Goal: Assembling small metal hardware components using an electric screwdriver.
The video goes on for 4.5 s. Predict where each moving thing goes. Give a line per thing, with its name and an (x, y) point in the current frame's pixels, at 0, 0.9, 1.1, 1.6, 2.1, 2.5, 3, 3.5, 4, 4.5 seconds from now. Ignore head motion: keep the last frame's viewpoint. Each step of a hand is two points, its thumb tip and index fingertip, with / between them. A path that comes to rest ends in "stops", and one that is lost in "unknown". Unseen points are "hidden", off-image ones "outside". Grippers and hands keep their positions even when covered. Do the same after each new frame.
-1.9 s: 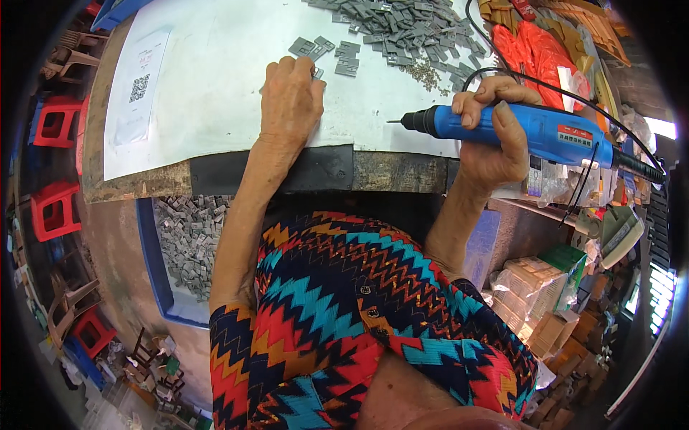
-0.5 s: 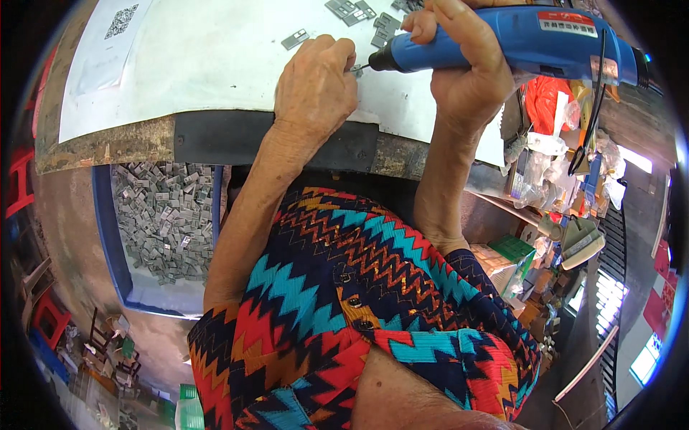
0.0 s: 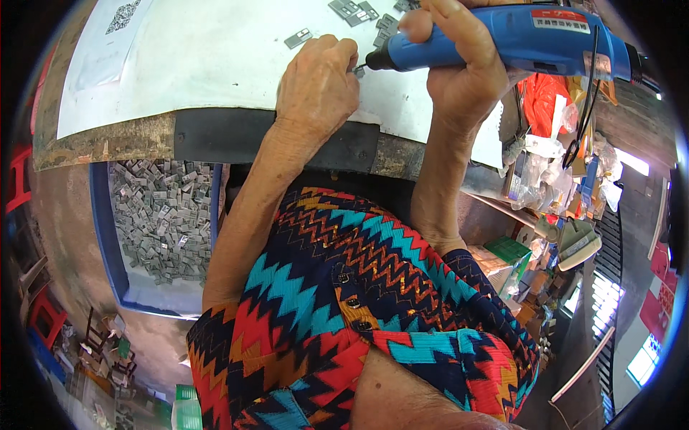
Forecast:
blue electric screwdriver: (506, 41) (505, 45) (505, 38) (536, 83) (548, 131) (550, 140) (504, 96) (514, 112) (502, 119) (491, 125)
small gray metal plate: (358, 72) (356, 72) (357, 73) (354, 72) (339, 63) (334, 60) (326, 55) (318, 50) stops
left hand: (346, 74)/(345, 64) (342, 74)/(341, 64) (348, 73)/(346, 67) (343, 75)/(344, 68) (328, 68)/(328, 55) (328, 21)/(360, 12) (347, 19)/(392, 15) (424, 43)/(477, 51) (420, 81)/(444, 46) (425, 131)/(420, 33)
right hand: (493, 25)/(498, 8) (424, 9)/outside (437, 14)/(484, 1) (456, 40)/(492, 17) (542, 116)/(551, 87) (533, 123)/(541, 99) (446, 92)/(449, 78) (460, 109)/(453, 102) (466, 103)/(449, 114) (453, 115)/(441, 117)

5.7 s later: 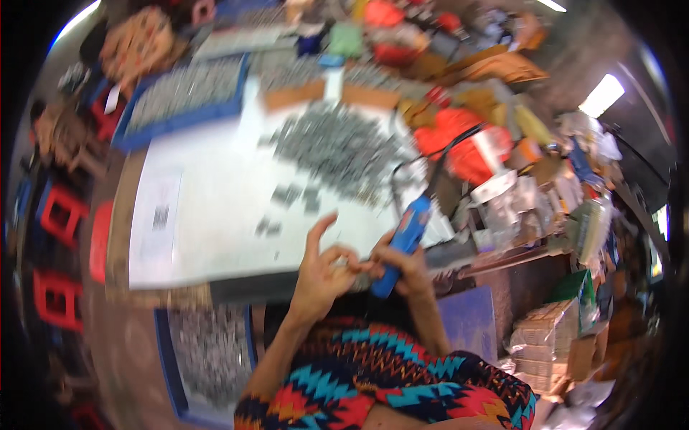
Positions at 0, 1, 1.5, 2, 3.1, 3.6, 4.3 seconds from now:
blue electric screwdriver: (402, 244) (432, 267) (450, 260) (436, 237) (445, 250) (468, 242) (446, 221)
left hand: (357, 278)/(332, 219) (320, 267)/(314, 223) (323, 272)/(322, 235) (325, 274)/(330, 252) (316, 265)/(320, 231) (316, 247)/(296, 210) (276, 244)/(247, 208)
right hand: (380, 250)/(382, 247) (401, 292)/(400, 275) (421, 289)/(414, 265) (412, 269)/(400, 248) (422, 273)/(414, 253) (455, 255)/(446, 238) (443, 238)/(425, 223)

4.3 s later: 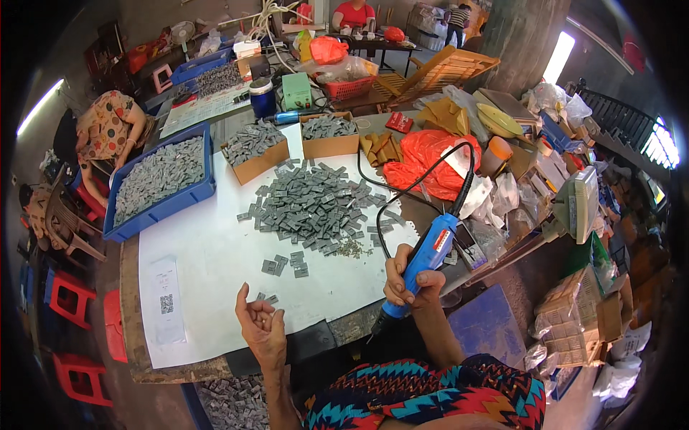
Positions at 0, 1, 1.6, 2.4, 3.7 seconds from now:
blue electric screwdriver: (423, 263) (421, 281) (427, 258) (422, 235) (422, 277)
small gray metal plate: (271, 300) (273, 299) (261, 302) (245, 306) (245, 306)
small gray metal plate: (259, 298) hidden (233, 309) stops
left hand: (279, 314)/(245, 287) (279, 303)/(273, 290) (268, 304)/(266, 287) (311, 312)/(315, 289) (346, 288)/(360, 285)
right hand: (424, 279)/(405, 270) (434, 278)/(418, 271) (432, 261)/(417, 245) (400, 229)/(405, 217) (411, 265)/(413, 242)

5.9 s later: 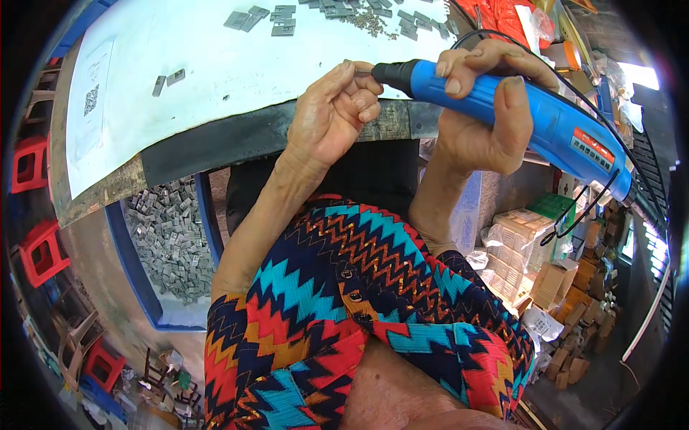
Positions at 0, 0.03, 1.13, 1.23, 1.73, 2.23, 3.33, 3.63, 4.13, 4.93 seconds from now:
blue electric screwdriver: (511, 111) (511, 111) (516, 105) (515, 107) (511, 105) (511, 105) outside outside outside outside
small gray metal plate: (282, 32) (282, 32) (292, 34) (292, 36) (287, 47) (284, 51) (294, 64) (298, 62) stops
left hand: (342, 64)/(367, 67) (342, 65)/(367, 67) (280, 40)/(294, 22) (278, 43)/(294, 25) (278, 51)/(292, 35) (275, 56)/(286, 40) (286, 65)/(288, 58) (290, 66)/(293, 56) (295, 65)/(291, 57) (297, 65)/(291, 57)
right hand: (507, 85)/(527, 55) (508, 84)/(527, 55) (531, 101)/(533, 63) (529, 103)/(532, 65) (530, 102)/(524, 60) (528, 100)/(521, 61) outside outside outside outside

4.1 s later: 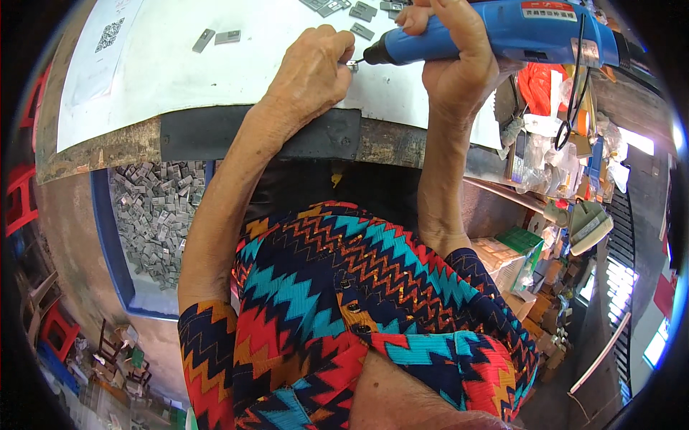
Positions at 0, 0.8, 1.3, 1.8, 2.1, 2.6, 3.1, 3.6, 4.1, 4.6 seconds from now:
blue electric screwdriver: (497, 32) (489, 28) (482, 28) (481, 25) (498, 52) (498, 50) (507, 47) (571, 196) (555, 178) (552, 167)
small gray metal plate: (352, 67) (353, 65) (350, 65) (349, 65) (347, 66) (346, 66) (347, 67) (303, 53) (251, 43) (251, 43)
small gray metal plate: (362, 31) (362, 31) (362, 31) (362, 31) (362, 31) (362, 31) (362, 31) (362, 31) (357, 32) (347, 36)
left hand: (342, 67)/(341, 57) (344, 67)/(340, 58) (341, 66)/(337, 60) (342, 65)/(337, 55) (343, 70)/(337, 61) (344, 69)/(339, 62) (343, 68)/(338, 59) (301, 55)/(292, 46) (330, 32)/(350, 20) (312, 47)/(325, 36)
right hand: outside (467, 7)/outside outside (382, 13)/outside (397, 21)/(426, 6) (395, 25)/(426, 7) (425, 22)/outside (582, 205)/(605, 173) (556, 172)/(572, 146) (550, 149)/(561, 133)

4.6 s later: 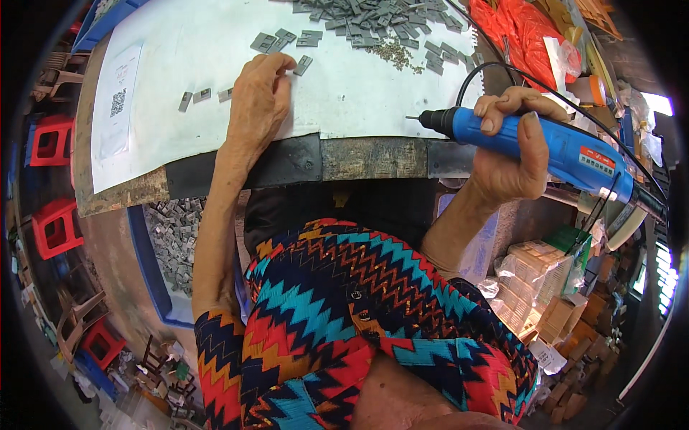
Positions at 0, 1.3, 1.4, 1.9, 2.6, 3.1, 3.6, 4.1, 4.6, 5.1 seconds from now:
blue electric screwdriver: (538, 145) (521, 73) (517, 71) (523, 85) (533, 93) (535, 92) (535, 95) (540, 100) stops
small gray metal plate: (303, 66) (303, 93) stops
left hand: (283, 82)/(293, 69) (308, 100)/(306, 83) (309, 100)/(307, 82) (361, 93)/(365, 70) (393, 82)/(390, 72) (392, 80)/(394, 65) (392, 79)/(392, 69) (394, 83)/(391, 78) stops
right hand: (529, 123)/(541, 99) (491, 40)/(500, 33) (486, 38)/(495, 32) (511, 53)/(517, 47) (530, 64)/(533, 56) (535, 66)/(536, 57) (535, 70)/(533, 62) (547, 80)/(537, 66) (544, 78)/(533, 68) (541, 76)/(539, 63)

